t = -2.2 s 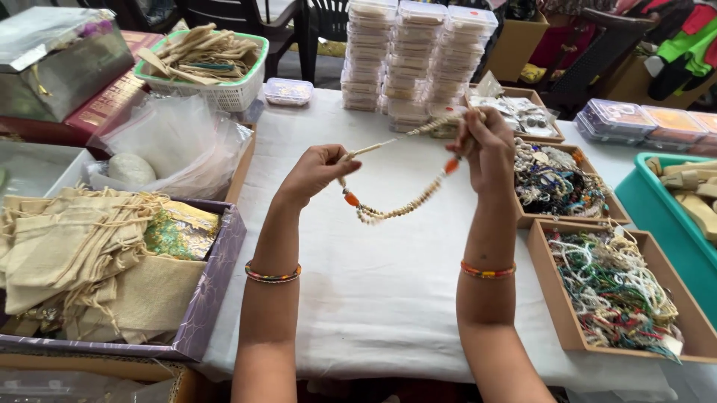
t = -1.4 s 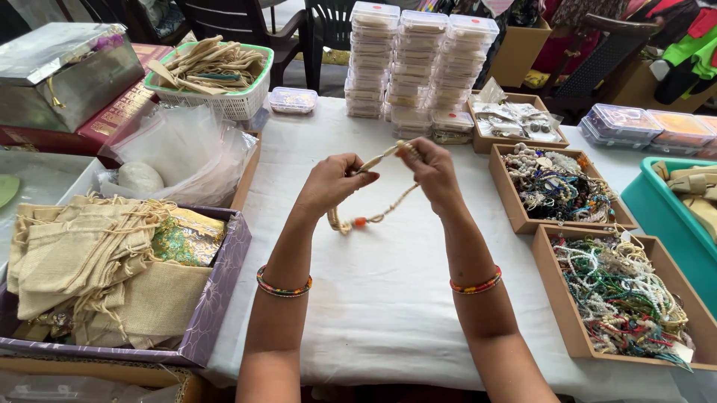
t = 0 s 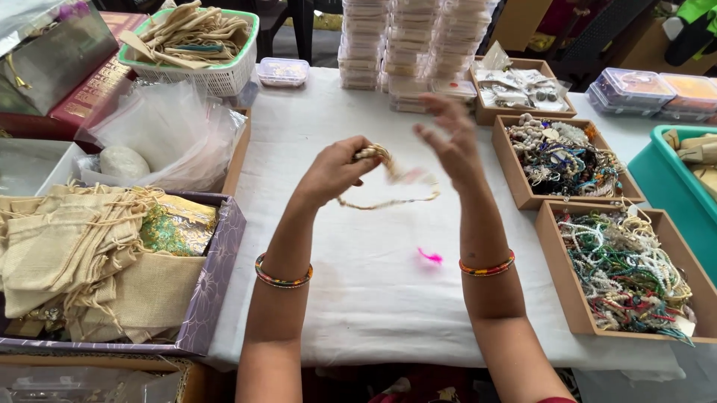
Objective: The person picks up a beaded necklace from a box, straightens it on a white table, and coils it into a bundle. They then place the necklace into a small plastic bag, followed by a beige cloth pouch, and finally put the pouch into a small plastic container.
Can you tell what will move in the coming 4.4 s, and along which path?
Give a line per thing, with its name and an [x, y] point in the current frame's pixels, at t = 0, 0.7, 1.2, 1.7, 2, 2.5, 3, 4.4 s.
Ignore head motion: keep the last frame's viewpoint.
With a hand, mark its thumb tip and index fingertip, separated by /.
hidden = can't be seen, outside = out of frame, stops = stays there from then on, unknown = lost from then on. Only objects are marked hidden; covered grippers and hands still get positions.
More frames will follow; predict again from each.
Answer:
cream beaded necklace with orange beads: [379, 166] [396, 132] [388, 172] [365, 125] [368, 144] [365, 129] [351, 132] [377, 150]
left hand: [382, 159]/[374, 163] [371, 141]/[367, 159] [368, 136]/[366, 153] [339, 109]/[361, 111] [365, 135]/[361, 146] [375, 148]/[375, 134] [360, 134]/[355, 134] [378, 165]/[385, 145]
right hand: [424, 122]/[431, 98] [402, 132]/[409, 123] [378, 166]/[380, 153] [383, 146]/[373, 141] [375, 163]/[373, 158] [398, 132]/[400, 130] [361, 164]/[356, 160] [400, 160]/[388, 129]

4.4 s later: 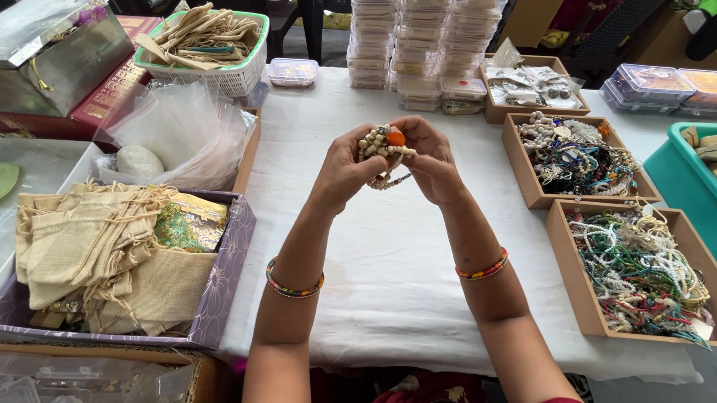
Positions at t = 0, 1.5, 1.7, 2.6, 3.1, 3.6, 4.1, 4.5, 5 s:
cream beaded necklace with orange beads: [382, 148] [359, 136] [352, 134] [366, 149] [332, 128] [329, 129] [347, 141] [364, 153] [371, 163]
left hand: [383, 162]/[390, 143] [360, 126]/[367, 127] [349, 123]/[355, 124] [392, 160]/[387, 148] [348, 121]/[346, 112] [339, 121]/[337, 115] [357, 137]/[344, 137] [369, 142]/[372, 146] [383, 173]/[384, 165]
right hand: [404, 156]/[393, 127] [389, 133]/[396, 129] [373, 145]/[377, 143] [386, 145]/[392, 129] [353, 176]/[358, 161] [349, 177]/[350, 164] [355, 169]/[355, 159] [377, 153]/[386, 143] [390, 157]/[384, 135]

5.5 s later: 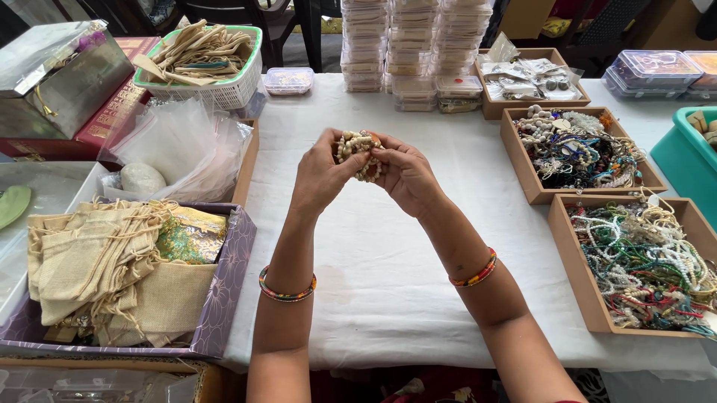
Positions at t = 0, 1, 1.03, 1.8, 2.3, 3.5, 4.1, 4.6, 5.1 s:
cream beaded necklace with orange beads: [358, 153] [353, 177] [352, 178] [351, 184] [349, 184] [353, 179] [359, 175] stops
small clear plastic bag: hidden hidden hidden hidden hidden [297, 170] [295, 152] [304, 154] [323, 155]
left hand: [365, 155]/[354, 155] [352, 171]/[341, 156] [351, 170]/[342, 157] [225, 140]/[186, 131] [213, 143]/[186, 137] [323, 164]/[323, 160] [330, 176]/[316, 158] [327, 178]/[326, 165] [339, 173]/[337, 169]
right hand: [378, 148]/[360, 136] [366, 175]/[353, 172] [366, 175]/[352, 171] [354, 171]/[349, 172] [355, 171]/[349, 172] [361, 167]/[357, 167] [367, 162]/[362, 160] stops

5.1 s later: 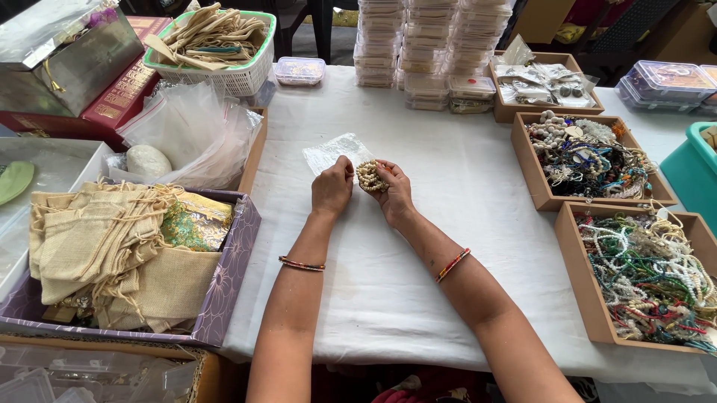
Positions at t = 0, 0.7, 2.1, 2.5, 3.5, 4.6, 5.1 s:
cream beaded necklace with orange beads: [371, 176] [377, 178] [376, 188] [402, 177] [383, 184] [386, 184] [374, 187]
small clear plastic bag: [336, 153] [357, 159] [376, 179] [413, 159] [387, 165] [400, 161] [388, 169]
left hand: [351, 173]/[349, 169] [360, 182]/[369, 160] [384, 151]/[367, 125] [386, 184]/[395, 158] [383, 181]/[384, 170] [383, 178]/[384, 167] [368, 165]/[378, 169]
right hand: [380, 164]/[375, 161] [386, 163]/[376, 164] [383, 168]/[388, 168] [408, 145]/[413, 138] [402, 166]/[405, 155] [413, 149]/[424, 134] [411, 168]/[411, 167]

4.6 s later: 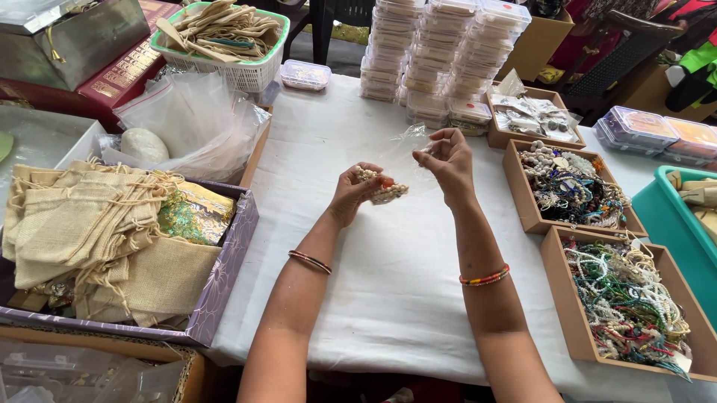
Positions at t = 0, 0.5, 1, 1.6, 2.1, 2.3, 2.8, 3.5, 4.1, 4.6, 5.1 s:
cream beaded necklace with orange beads: [382, 187] [369, 189] [373, 199] [371, 206] [372, 203] [373, 202] [375, 199] [375, 198] [377, 197] [373, 177] [390, 193]
small clear plastic bag: [398, 166] [384, 173] [385, 179] [397, 194] [391, 190] [386, 190] [389, 189] [388, 193] [393, 191] [386, 164] [395, 185]
left hand: [380, 180]/[381, 170] [366, 167]/[374, 172] [376, 180]/[382, 179] [382, 200]/[385, 187] [380, 195]/[383, 182] [382, 192]/[382, 179] [379, 188]/[383, 177] [370, 178]/[383, 173] [366, 187]/[376, 180] [363, 174]/[368, 167] [386, 203]/[379, 167]
right hand: [412, 155]/[423, 142] [406, 174]/[406, 173] [414, 174]/[414, 171] [440, 158]/[432, 161] [438, 159]/[418, 168] [424, 163]/[414, 166] [410, 183]/[406, 175] [410, 180]/[412, 177] [416, 180]/[415, 175] [441, 156]/[401, 159] [401, 175]/[402, 170]

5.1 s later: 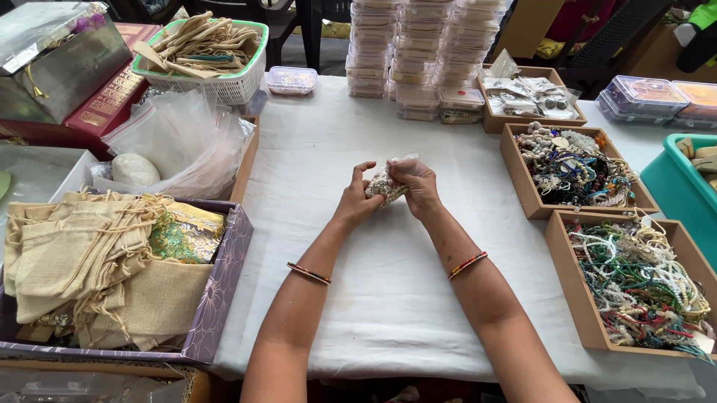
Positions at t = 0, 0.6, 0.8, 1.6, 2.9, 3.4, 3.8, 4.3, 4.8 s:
cream beaded necklace with orange beads: [384, 187] [376, 180] [374, 182] [365, 183] [363, 181] [366, 167] [375, 174] [357, 178] [364, 179]
small clear plastic bag: [389, 179] [378, 177] [381, 172] [367, 176] [362, 179] [366, 165] [375, 173] [357, 178] [364, 179]
left hand: [380, 198]/[371, 162] [380, 189]/[367, 157] [381, 192]/[378, 166] [375, 191]/[360, 153] [377, 186]/[361, 165] [353, 175]/[340, 146] [372, 181]/[367, 165] [363, 172]/[363, 167] [357, 166]/[361, 168]
right hand: [394, 168]/[394, 163] [400, 167]/[395, 159] [392, 173]/[394, 167] [379, 174]/[382, 169] [378, 183]/[372, 180] [373, 185]/[368, 163] [391, 175]/[377, 163] [368, 180]/[362, 163] [369, 177]/[361, 165]

